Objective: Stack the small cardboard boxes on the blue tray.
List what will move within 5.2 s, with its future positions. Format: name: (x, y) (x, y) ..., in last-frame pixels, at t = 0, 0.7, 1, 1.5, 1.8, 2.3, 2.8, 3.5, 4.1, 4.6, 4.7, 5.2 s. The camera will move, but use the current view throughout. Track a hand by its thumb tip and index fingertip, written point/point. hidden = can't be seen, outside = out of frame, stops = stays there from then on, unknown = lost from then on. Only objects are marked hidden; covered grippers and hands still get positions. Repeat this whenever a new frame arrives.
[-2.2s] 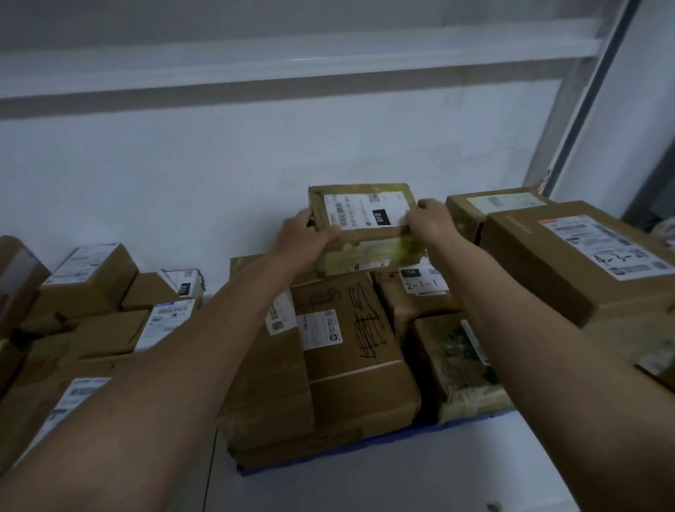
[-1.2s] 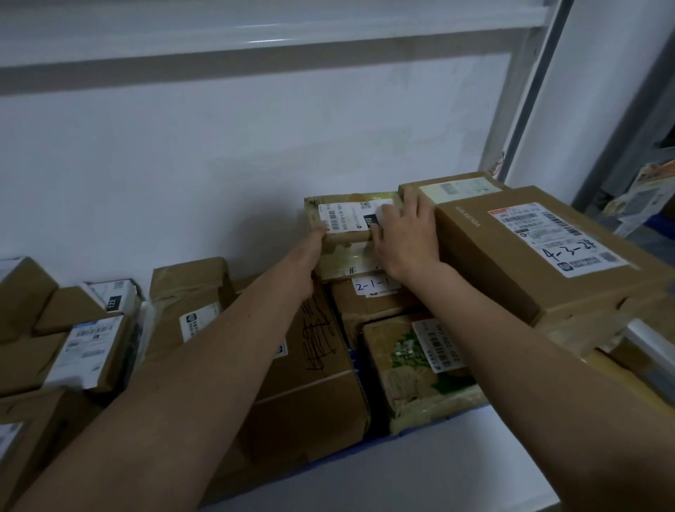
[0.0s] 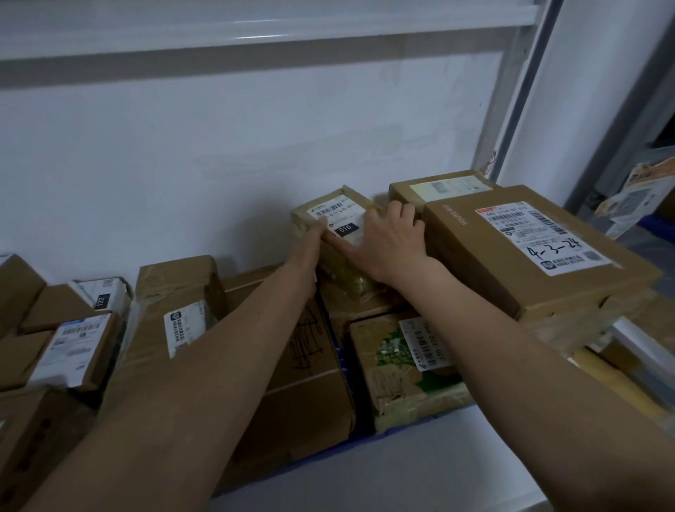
yellow-taped box with black 010 label: (343, 234) (354, 242) (354, 242) (357, 242) (369, 233) stops
brown box marked 11-2-9: (29, 438) (29, 438) (29, 438) (29, 438) (29, 438) (29, 438) outside outside (83, 203) (282, 295) (285, 308) (290, 333)
left hand: (321, 219)/(336, 229) (328, 223)/(356, 230) (328, 225)/(354, 231) (336, 224)/(349, 232) (242, 236)/(236, 211) outside outside outside outside (198, 389)/(194, 373) (214, 388)/(208, 381) (226, 394)/(218, 398)
right hand: (325, 234)/(373, 224) (343, 238)/(378, 226) (341, 240)/(376, 226) (340, 238)/(373, 221) (260, 252)/(281, 216) outside outside outside (38, 313)/(71, 217) (321, 346)/(315, 302) (326, 356)/(322, 316) (322, 375)/(318, 341)

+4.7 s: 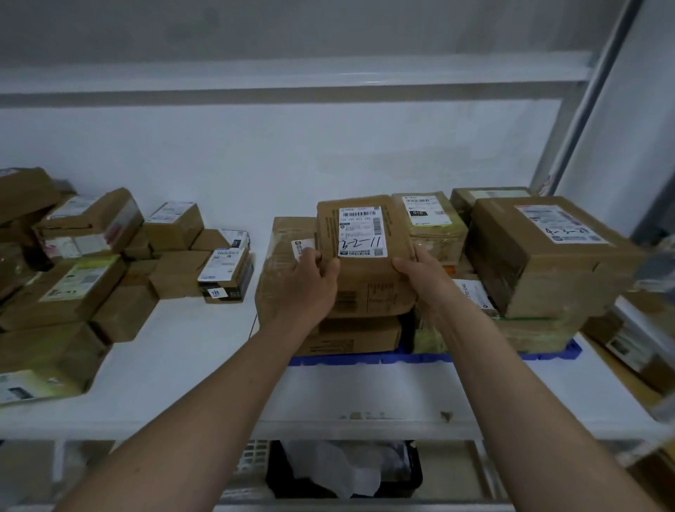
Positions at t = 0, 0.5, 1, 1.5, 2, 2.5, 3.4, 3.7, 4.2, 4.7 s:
brown box marked 11-2-9: (365, 253) (363, 278) stops
small brown box with blue-scribbled label: (21, 191) (21, 191) (21, 191) (21, 191) (21, 191) (21, 191) (21, 191) (26, 199) (42, 201) (47, 186)
left hand: (336, 256)/(328, 260) (332, 276)/(324, 283) (336, 279)/(325, 259) (232, 271)/(231, 272) (73, 343)/(75, 338) outside outside outside outside outside
right hand: (395, 260)/(394, 244) (388, 281)/(387, 266) (385, 281)/(389, 267) (270, 264)/(260, 247) (114, 333)/(111, 313) outside outside outside/(9, 190) outside/(40, 174) (14, 158)/(38, 164)

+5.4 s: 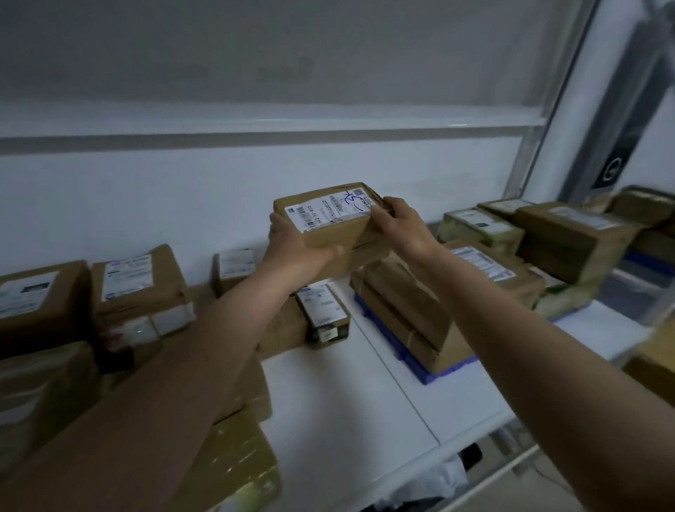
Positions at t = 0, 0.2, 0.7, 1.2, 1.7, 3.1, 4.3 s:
small brown box with blue-scribbled label: (331, 225) (402, 226) (461, 208) (429, 216) (429, 231) (424, 243) (424, 243)
left hand: (341, 242)/(282, 209) (409, 236)/(359, 210) (467, 202)/(436, 191) (414, 207)/(399, 209) (405, 225)/(400, 228) (394, 228)/(380, 224) (413, 356)/(386, 358)
right hand: (372, 203)/(380, 198) (447, 207)/(447, 199) (496, 194)/(492, 190) (452, 200)/(451, 200) (440, 217)/(437, 221) (411, 232)/(402, 220) (429, 326)/(404, 304)

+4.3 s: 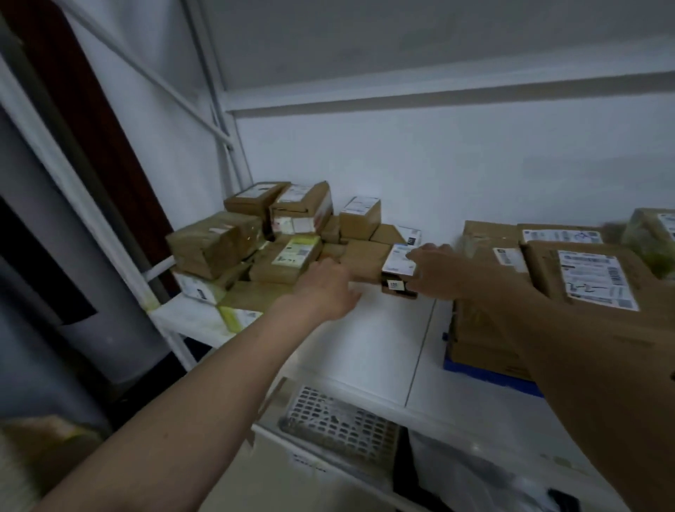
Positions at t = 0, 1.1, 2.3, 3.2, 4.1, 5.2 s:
flat box with yellow label: (287, 259) (287, 259) (290, 256) (324, 243) (455, 238) (511, 243)
left hand: (361, 288)/(350, 284) (223, 260)/(225, 258) (272, 260)/(272, 256) (302, 248)/(310, 242) (437, 245)/(429, 238) (471, 225)/(481, 227)
right hand: (406, 283)/(409, 262) (248, 253)/(256, 250) (299, 267)/(304, 260) (337, 255)/(343, 242) (489, 249)/(491, 240) (552, 230)/(596, 231)

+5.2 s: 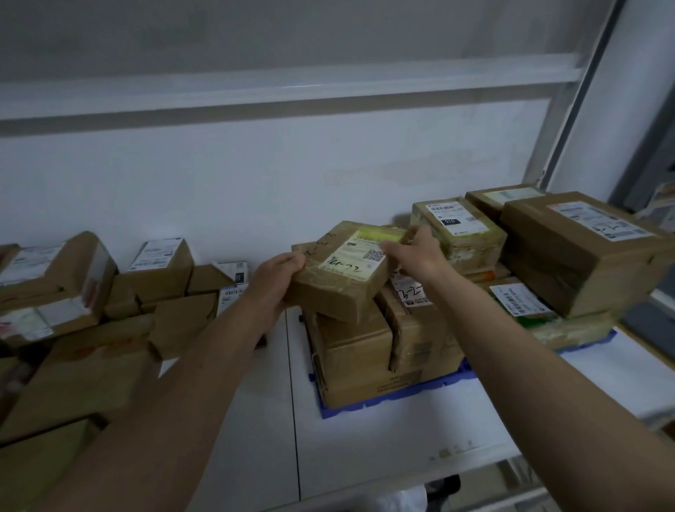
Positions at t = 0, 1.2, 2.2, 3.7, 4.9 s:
flat box with yellow label: (346, 269) (380, 292) (373, 290) stops
taped brown box with torn label: outside outside outside outside (83, 355)
left hand: (302, 260)/(311, 257) (337, 277)/(323, 254) (107, 442)/(102, 440) outside outside
right hand: (375, 247)/(403, 236) (428, 259)/(430, 256) (138, 404)/(148, 377) outside (52, 468)/(142, 390)

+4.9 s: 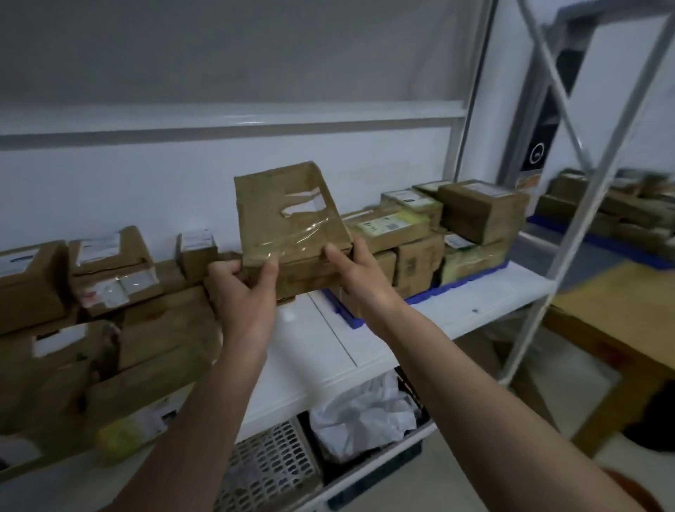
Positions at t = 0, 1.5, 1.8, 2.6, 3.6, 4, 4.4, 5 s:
taped brown box with torn label: (292, 227) (468, 227) (460, 230) (442, 233) (441, 225) (448, 228) (448, 228) hidden
left hand: (273, 252)/(248, 260) (482, 242)/(467, 225) (474, 244)/(461, 217) (466, 249)/(450, 218) (471, 227)/(455, 207) (431, 255)/(425, 261) (372, 303)/(353, 295) (214, 412)/(191, 405)
right hand: (323, 246)/(329, 235) (510, 210)/(506, 212) (498, 219)/(499, 221) (481, 244)/(475, 218) (477, 231)/(466, 213) (444, 261)/(436, 250) (393, 304)/(373, 281) (264, 400)/(240, 365)

